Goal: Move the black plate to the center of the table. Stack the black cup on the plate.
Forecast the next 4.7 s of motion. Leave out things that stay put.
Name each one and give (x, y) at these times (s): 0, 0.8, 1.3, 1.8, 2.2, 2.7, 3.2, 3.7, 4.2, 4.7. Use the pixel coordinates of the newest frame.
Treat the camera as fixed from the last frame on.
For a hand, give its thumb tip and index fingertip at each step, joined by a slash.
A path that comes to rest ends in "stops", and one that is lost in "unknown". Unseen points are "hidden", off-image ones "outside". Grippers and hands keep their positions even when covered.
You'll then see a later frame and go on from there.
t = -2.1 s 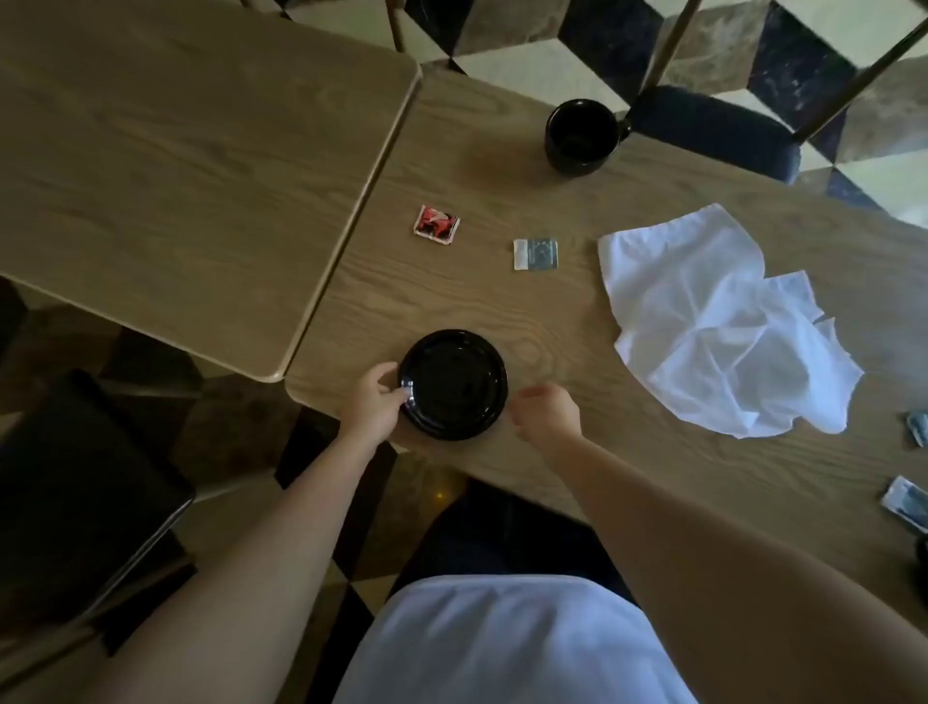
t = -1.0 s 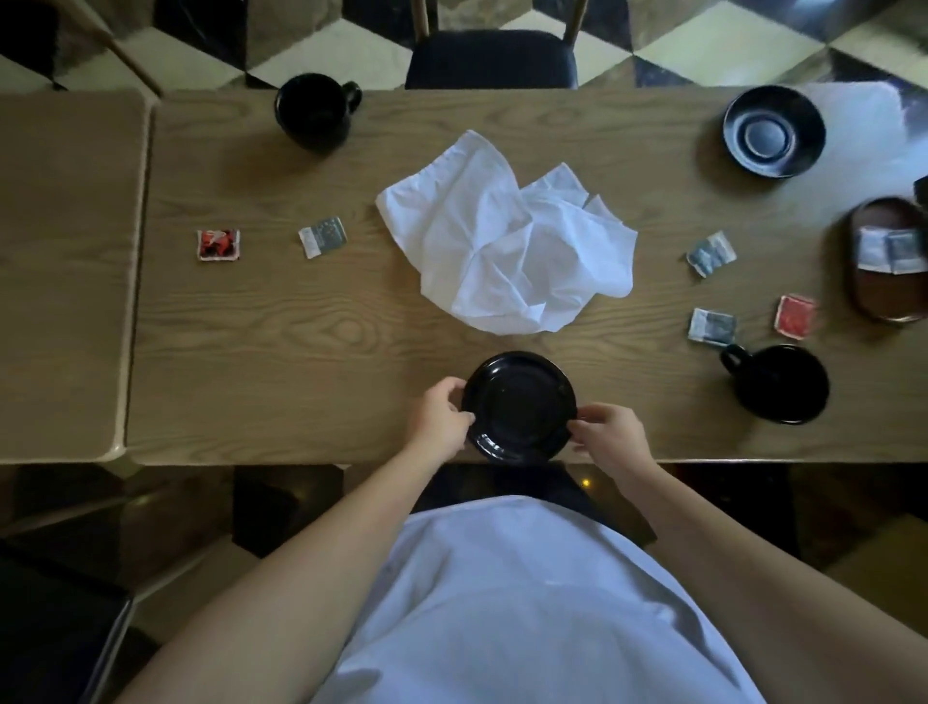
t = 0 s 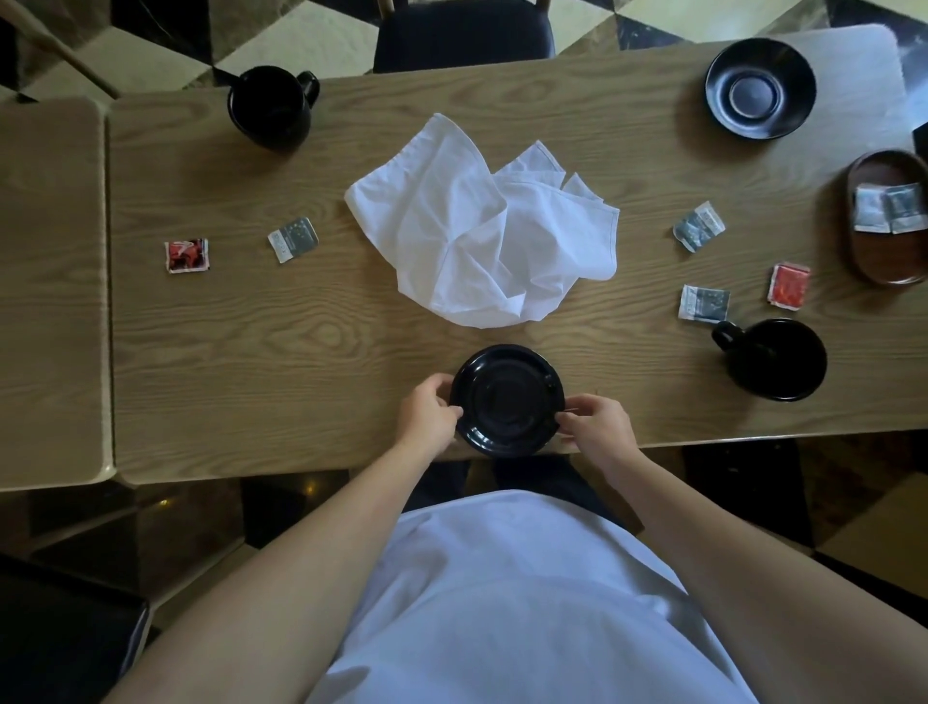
matte black saucer: (760, 89) (760, 89) (760, 89) (759, 92) (738, 87) (583, 66) (501, 83) (493, 91) stops
left hand: (456, 409)/(454, 379) (584, 233)/(587, 221) (699, 114)/(680, 91) (710, 101)/(703, 81) (682, 107)/(690, 78) (535, 89)/(531, 63) (454, 108)/(450, 84) (447, 116)/(443, 95) (451, 88)/(421, 82) (745, 333)/(730, 318)
right hand: (561, 416)/(555, 406) (678, 278)/(676, 280) (806, 126)/(811, 128) (810, 101)/(816, 97) (780, 110)/(780, 94) (631, 84)/(629, 66) (552, 92)/(547, 78) (542, 98)/(538, 84) (562, 95)/(570, 100) (772, 304)/(773, 298)

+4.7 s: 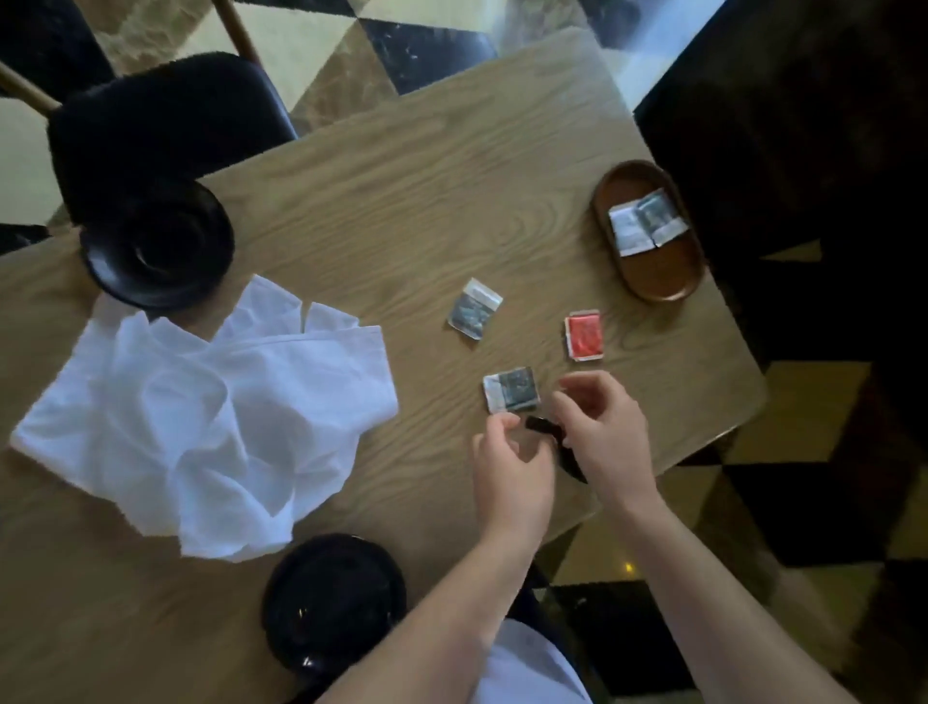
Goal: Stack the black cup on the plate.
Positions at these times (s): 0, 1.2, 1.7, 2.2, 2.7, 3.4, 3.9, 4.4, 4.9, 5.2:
black cup: (568, 451) (347, 530) (357, 575) (367, 577) (372, 580) (370, 577) (377, 590) stops
black cup: outside outside outside outside outside outside outside outside outside (50, 207)
left hand: (548, 434)/(528, 421) (302, 593)/(293, 568) (296, 645)/(282, 623) (293, 650)/(286, 647) (295, 647)/(284, 660) (243, 611)/(242, 600) outside outside outside outside/(5, 228)
right hand: (559, 399)/(559, 388) (371, 547)/(346, 525) (364, 597)/(339, 574) (368, 608)/(346, 583) (369, 611)/(346, 589) (325, 596)/(340, 571) (20, 476)/(42, 458) outside outside (88, 207)/(71, 196)

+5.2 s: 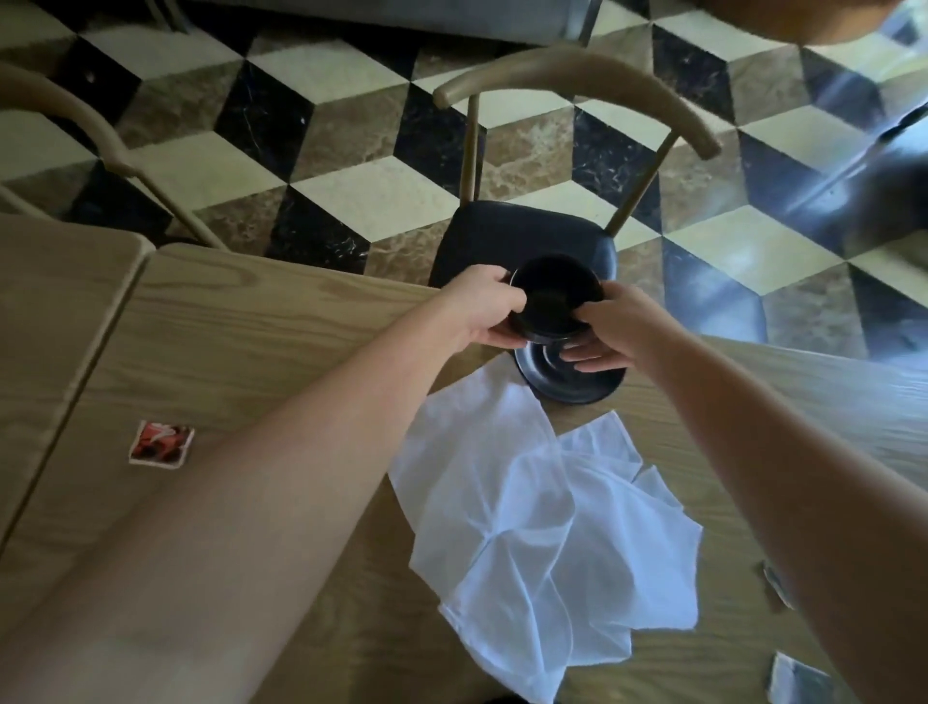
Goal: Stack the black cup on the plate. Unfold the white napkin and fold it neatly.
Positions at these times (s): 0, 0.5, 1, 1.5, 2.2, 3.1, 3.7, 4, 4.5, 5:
black cup: (555, 299) (580, 326) (583, 335) stops
white cloth napkin: (486, 515) (486, 515) (486, 515) (486, 515) (503, 537) (409, 644) outside outside outside outside
left hand: (517, 310)/(528, 298) (547, 337)/(557, 325) (554, 341)/(558, 330) (552, 337)/(547, 321) (565, 425)/(512, 441) outside/(398, 685) outside outside outside/(27, 577) outside
right hand: (583, 315)/(573, 301) (610, 347)/(597, 343) (608, 354)/(596, 351) (596, 348)/(594, 353) (545, 472)/(551, 451) outside outside outside/(507, 686) (467, 617)/(457, 649) (150, 576)/(11, 665)

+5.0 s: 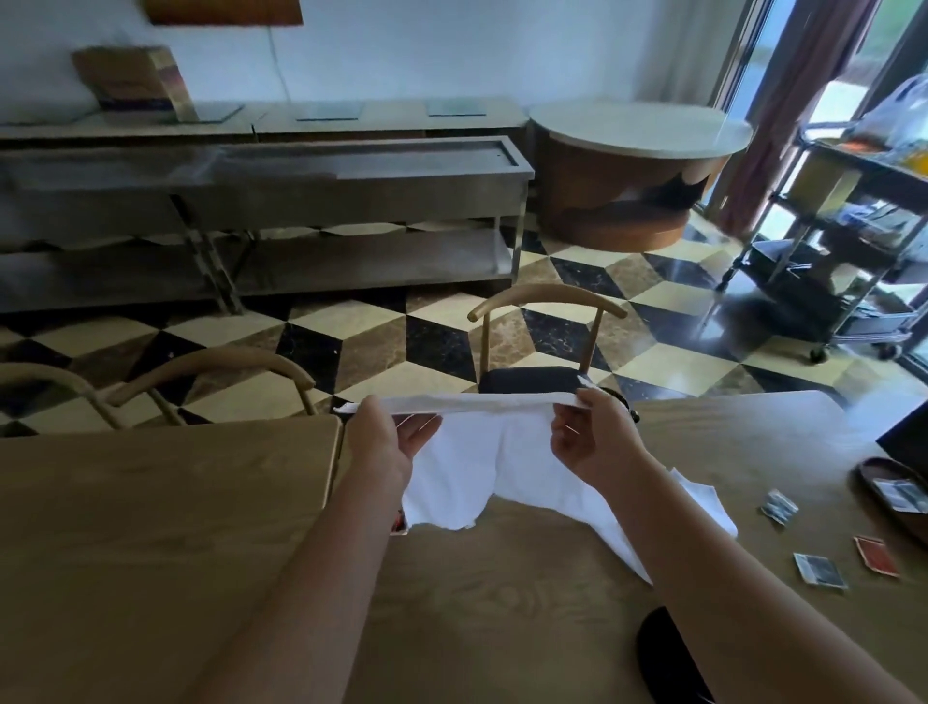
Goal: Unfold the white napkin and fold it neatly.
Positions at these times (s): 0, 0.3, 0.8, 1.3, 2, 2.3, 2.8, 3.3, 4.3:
white cloth napkin: (486, 453) (460, 462) (435, 396) (442, 449) (447, 563) (442, 556) (439, 521) (445, 510) (446, 506)
left hand: (386, 401)/(403, 397) (339, 406)/(352, 407) (308, 321)/(337, 327) (328, 492)/(335, 484) outside (298, 671)/(302, 656) (316, 551)/(320, 549) (331, 502)/(330, 504) (346, 471)/(342, 471)
right hand: (571, 396)/(565, 402) (550, 418)/(541, 417) (539, 326)/(528, 330) (545, 479)/(540, 481) (558, 692)/outside (577, 626)/(572, 630) (575, 532)/(564, 529) (545, 475)/(552, 488) (534, 452)/(539, 460)

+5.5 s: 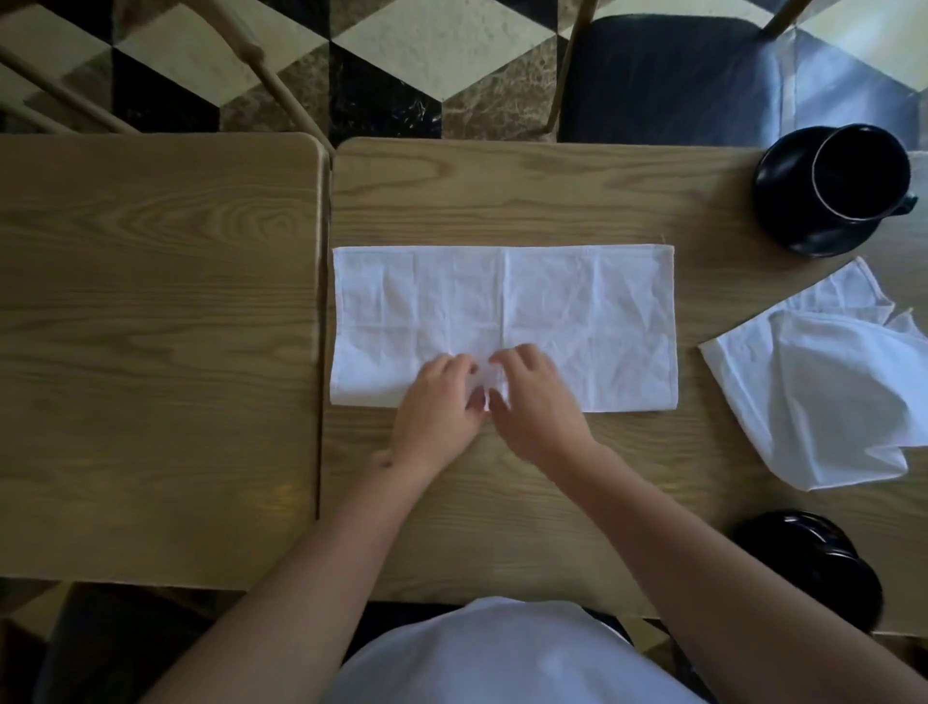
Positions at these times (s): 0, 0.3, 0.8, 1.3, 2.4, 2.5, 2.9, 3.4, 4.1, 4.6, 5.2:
white cloth napkin: (505, 327) (505, 327) (503, 330) (505, 330) (508, 326) (500, 310) (524, 184) (509, 379) (495, 366) (502, 311) (501, 291)
left hand: (475, 385)/(472, 373) (454, 385)/(458, 390) (376, 399)/(368, 410) (341, 392)/(342, 414) (612, 363)/(611, 376) (592, 340)/(602, 340) (492, 251)/(467, 217) (468, 490)/(462, 481) (414, 433)/(414, 413) (421, 267)/(429, 287) (429, 213)/(425, 233)
right hand: (494, 391)/(493, 361) (503, 397)/(496, 391) (612, 406)/(618, 421) (635, 386)/(643, 399) (586, 261)/(602, 249) (568, 226)/(579, 219) (656, 112)/(663, 122) (579, 477)/(574, 477) (603, 449)/(575, 440) (574, 289)/(578, 307) (568, 232)/(573, 247)

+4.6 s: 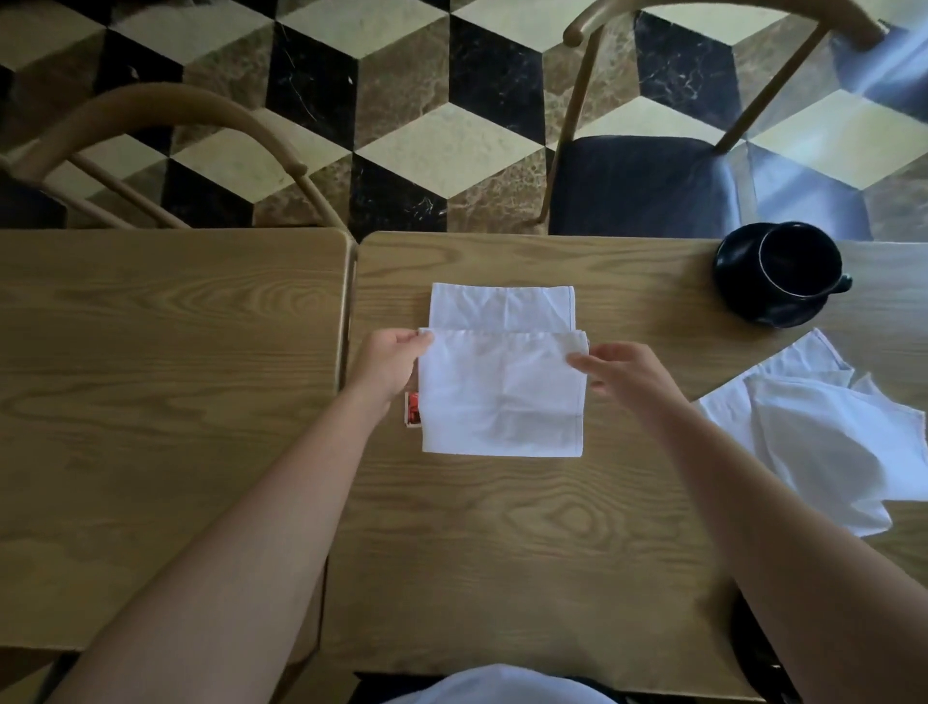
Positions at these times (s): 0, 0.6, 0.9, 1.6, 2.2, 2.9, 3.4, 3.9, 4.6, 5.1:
white cloth napkin: (503, 375) (502, 356) (503, 356) (501, 346) (502, 350) (501, 356) (506, 367) (509, 482) (509, 454) (508, 444)
left hand: (432, 336)/(439, 353) (439, 292)/(435, 308) (438, 286)/(434, 306) (482, 399)/(487, 400) (479, 395)/(475, 406) (427, 407)/(414, 419) (438, 425)/(435, 425) (439, 554)/(428, 550) (412, 446)/(430, 450) (423, 421)/(421, 413)
right hand: (566, 355)/(571, 371) (559, 307)/(564, 319) (561, 302)/(569, 318) (493, 398)/(487, 400) (500, 418)/(490, 426) (570, 416)/(579, 432) (570, 414)/(578, 426) (576, 551)/(590, 570) (592, 437)/(587, 452) (596, 411)/(586, 424)

